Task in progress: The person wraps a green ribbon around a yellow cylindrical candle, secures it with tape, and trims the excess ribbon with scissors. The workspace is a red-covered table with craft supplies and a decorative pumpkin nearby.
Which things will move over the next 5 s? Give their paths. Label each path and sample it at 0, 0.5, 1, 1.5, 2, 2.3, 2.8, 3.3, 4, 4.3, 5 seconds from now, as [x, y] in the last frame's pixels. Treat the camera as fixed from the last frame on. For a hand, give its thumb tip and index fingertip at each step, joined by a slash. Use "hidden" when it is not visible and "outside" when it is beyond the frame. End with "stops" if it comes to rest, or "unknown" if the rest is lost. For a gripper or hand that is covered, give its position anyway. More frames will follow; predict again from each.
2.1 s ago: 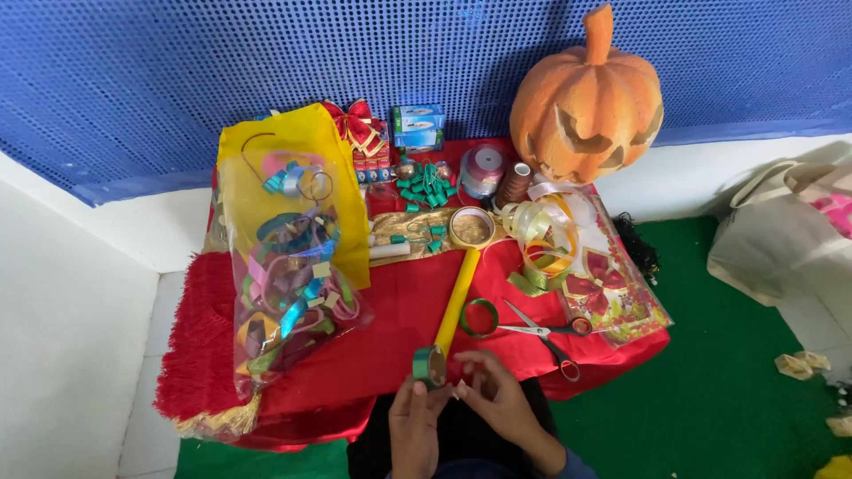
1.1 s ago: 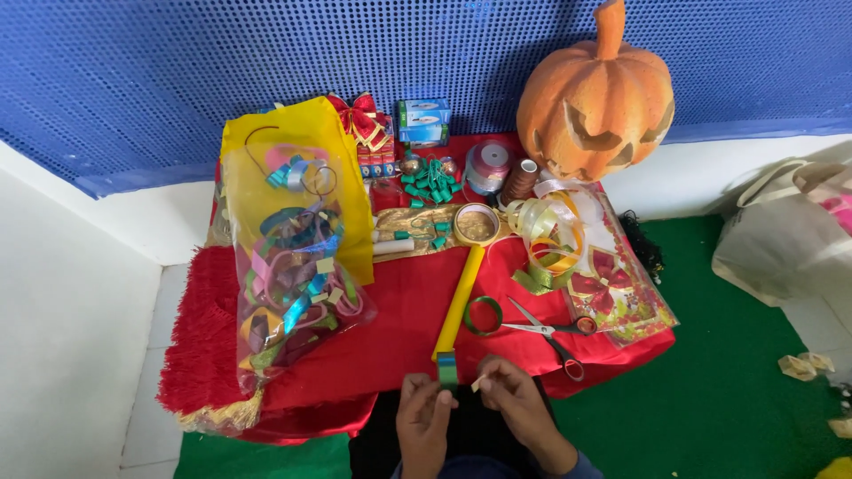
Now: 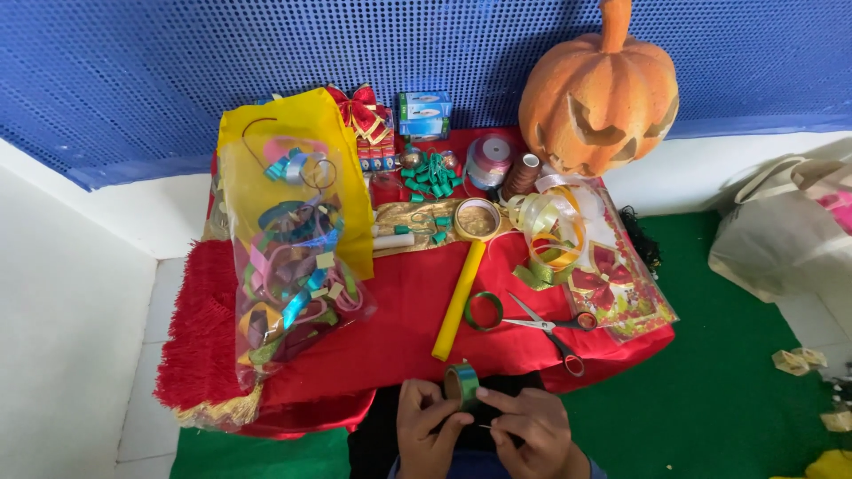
green ribbon roll: [462, 386] [456, 386] [462, 387] [461, 389] [459, 389] [457, 386] [461, 380] [483, 313] [486, 149] [493, 149] [493, 149]
small beige tape piece: [486, 426] [476, 443] [486, 410] [476, 404] hidden hidden hidden hidden hidden hidden hidden
left hand: [469, 413]/[466, 402] [460, 414]/[457, 404] [467, 409]/[461, 401] [469, 410]/[467, 399] [472, 406]/[466, 401] [468, 403]/[464, 395] [469, 400]/[463, 395] [445, 369]/[428, 342] [390, 318]/[393, 297] [396, 319]/[403, 300] [412, 320]/[420, 303]
right hand: [493, 427]/[496, 425] [487, 446]/[490, 442] [494, 401]/[489, 406] [483, 399]/[481, 399] [477, 398]/[481, 396] [472, 397]/[482, 390] [479, 371]/[477, 360] [497, 319]/[501, 296] [488, 167]/[484, 145] [488, 180]/[489, 174] [509, 314]/[505, 303]

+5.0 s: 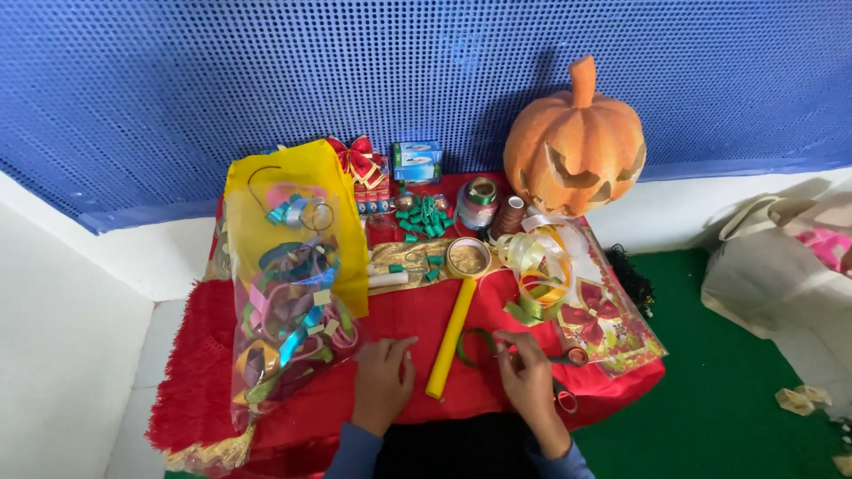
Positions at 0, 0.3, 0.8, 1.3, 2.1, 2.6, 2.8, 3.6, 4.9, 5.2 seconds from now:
green ribbon strip: [475, 347] [475, 347] [475, 347] [476, 346] [483, 347] [491, 371] [488, 369] [460, 362] [429, 414] [459, 414]
left hand: [407, 355]/[414, 337] [408, 358]/[414, 340] [407, 357]/[409, 338] [408, 356]/[410, 339] [407, 356]/[409, 336] [491, 383]/[502, 349] [486, 377]/[488, 359] [402, 370]/[404, 354] [428, 416]/[433, 384] [435, 461]/[424, 397]
right hand: [502, 346]/[496, 335] [492, 355]/[481, 342] [497, 363]/[490, 344] [503, 355]/[488, 341] [502, 354]/[498, 356] [500, 367]/[495, 365] [499, 368]/[496, 364] [498, 365]/[506, 361] [456, 400]/[436, 432] [475, 372]/[459, 369]

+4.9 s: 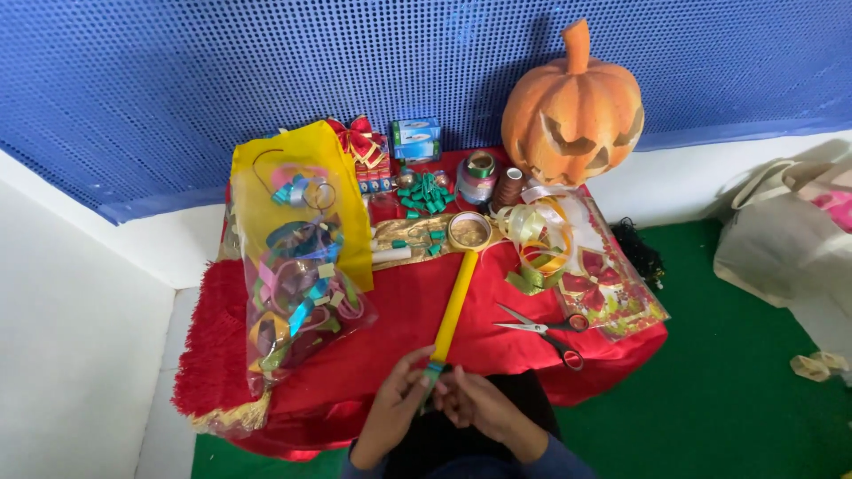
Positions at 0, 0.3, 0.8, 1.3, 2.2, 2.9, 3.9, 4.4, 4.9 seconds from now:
green ribbon strip: [431, 377] [461, 376] [484, 357] [493, 350] [550, 328] [526, 368] [509, 354] [509, 355] [500, 338]
yellow cylindrical candle: [454, 307] [454, 307] [454, 307] [454, 307] [454, 307] [471, 281] [493, 343] [492, 359] [482, 377]
left hand: [429, 376]/[435, 348] [438, 418]/[426, 361] [422, 424]/[433, 414] [430, 422]/[433, 405] [435, 327]/[435, 318] [467, 289]/[462, 269] [493, 356]/[497, 342] [495, 359]/[498, 337] [498, 373]/[494, 333]
right hand: [458, 363]/[439, 394] [476, 337]/[460, 335] [525, 312]/[519, 302] [543, 291]/[549, 275] [575, 285]/[571, 288] [523, 349]/[519, 341] [510, 345]/[513, 327] stops

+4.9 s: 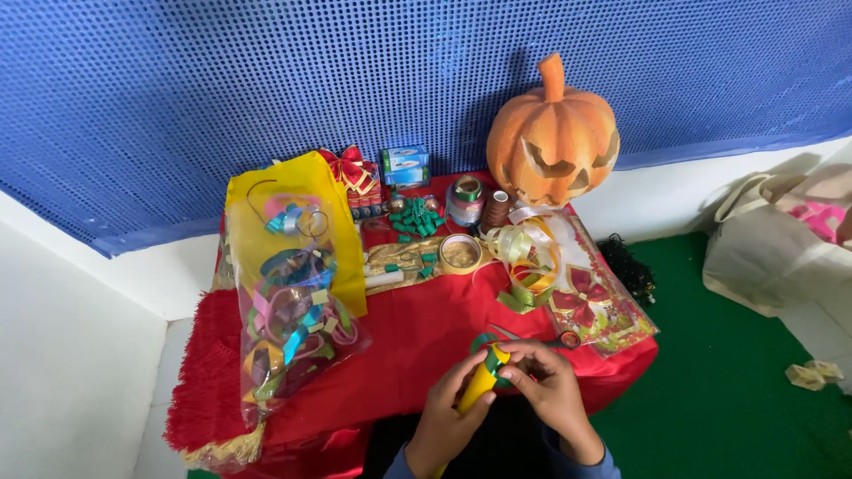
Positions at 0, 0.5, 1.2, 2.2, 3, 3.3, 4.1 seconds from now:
green ribbon strip: [491, 358] [486, 363] [479, 371] [452, 370] [443, 361] [438, 364] [435, 365]
yellow cylindrical candle: [471, 397] [470, 407] [465, 406] [464, 386] [452, 399] [460, 390] [477, 390]
left hand: [491, 393]/[485, 352] [486, 393]/[482, 351] [483, 387]/[480, 356] [472, 383]/[466, 355] [473, 382]/[477, 365] [468, 381]/[474, 371] [488, 401]/[470, 376]
right hand: [503, 371]/[501, 349] [501, 376]/[495, 350] [490, 379]/[486, 354] [482, 372]/[478, 363] [480, 375]/[491, 332] [478, 377]/[490, 333] [482, 371]/[497, 331]

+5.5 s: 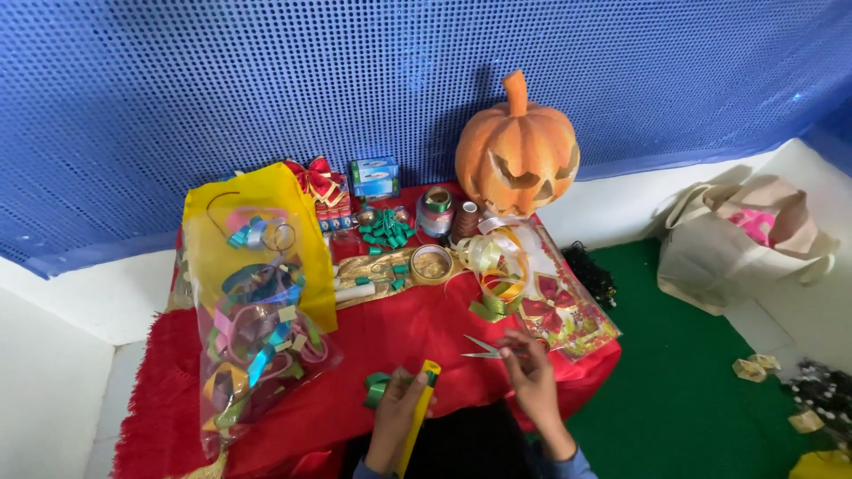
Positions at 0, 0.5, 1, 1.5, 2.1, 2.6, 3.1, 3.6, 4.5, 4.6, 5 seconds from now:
green ribbon strip: [382, 389] [383, 382] [386, 381] [389, 381] [394, 384] [399, 384] stops
yellow cylindrical candle: [417, 415] [417, 408] [418, 408] [430, 394] stops
left hand: [423, 374]/[413, 386] [428, 368]/[419, 380] [433, 369]/[421, 379] [437, 373]/[427, 383] [438, 376]/[430, 391] [443, 378]/[434, 391] [444, 377]/[438, 393] [444, 377]/[434, 396] [450, 384]/[442, 392] stops
right hand: [503, 351]/[506, 332] [556, 305]/[551, 298] [548, 298]/[550, 297] [528, 324]/[526, 321] [459, 389]/[455, 386] [460, 383]/[459, 382] [452, 369]/[451, 366] [450, 369]/[451, 366] [452, 357]/[457, 350] [449, 372]/[453, 352] [449, 373]/[450, 350]

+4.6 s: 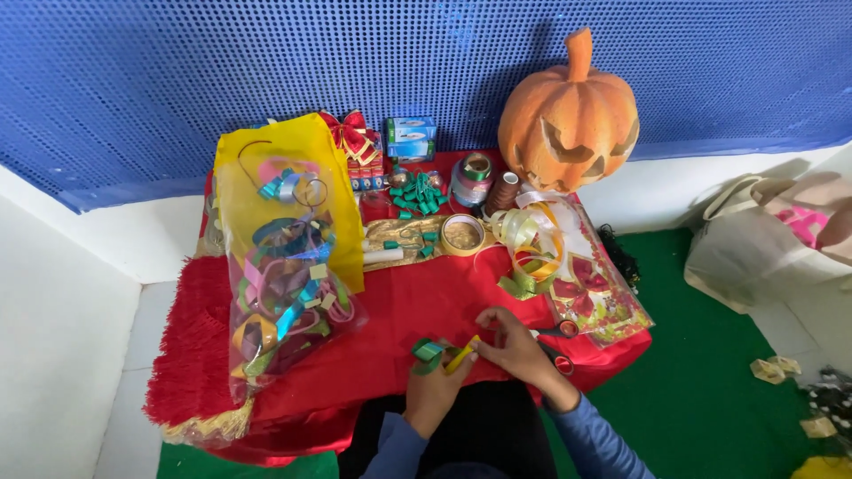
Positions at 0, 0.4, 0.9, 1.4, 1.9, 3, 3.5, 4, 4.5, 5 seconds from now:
green ribbon strip: [430, 354] [425, 353] [424, 349] [411, 344] [410, 344] [411, 344] [423, 354] [422, 354] [423, 354] [437, 360]
yellow cylindrical candle: [459, 357] [456, 357] [457, 356] [442, 374] [441, 375] [442, 374] [454, 353] [453, 352] [453, 353] [462, 357]
left hand: [475, 354]/[467, 361] [471, 352]/[467, 361] [468, 348]/[453, 365] [454, 339]/[449, 349] [454, 341]/[447, 352] [458, 342]/[459, 343] [468, 349]/[462, 355] [468, 346]/[462, 358] [467, 347]/[466, 353] [473, 355]/[466, 360]
right hand: [474, 342]/[479, 323] [474, 344]/[477, 321] [463, 343]/[459, 327] [484, 347]/[476, 336] [470, 358]/[469, 355] [464, 338]/[472, 328] [473, 341]/[474, 335] [479, 345]/[472, 333] [474, 342]/[472, 338] [475, 343]/[481, 346]

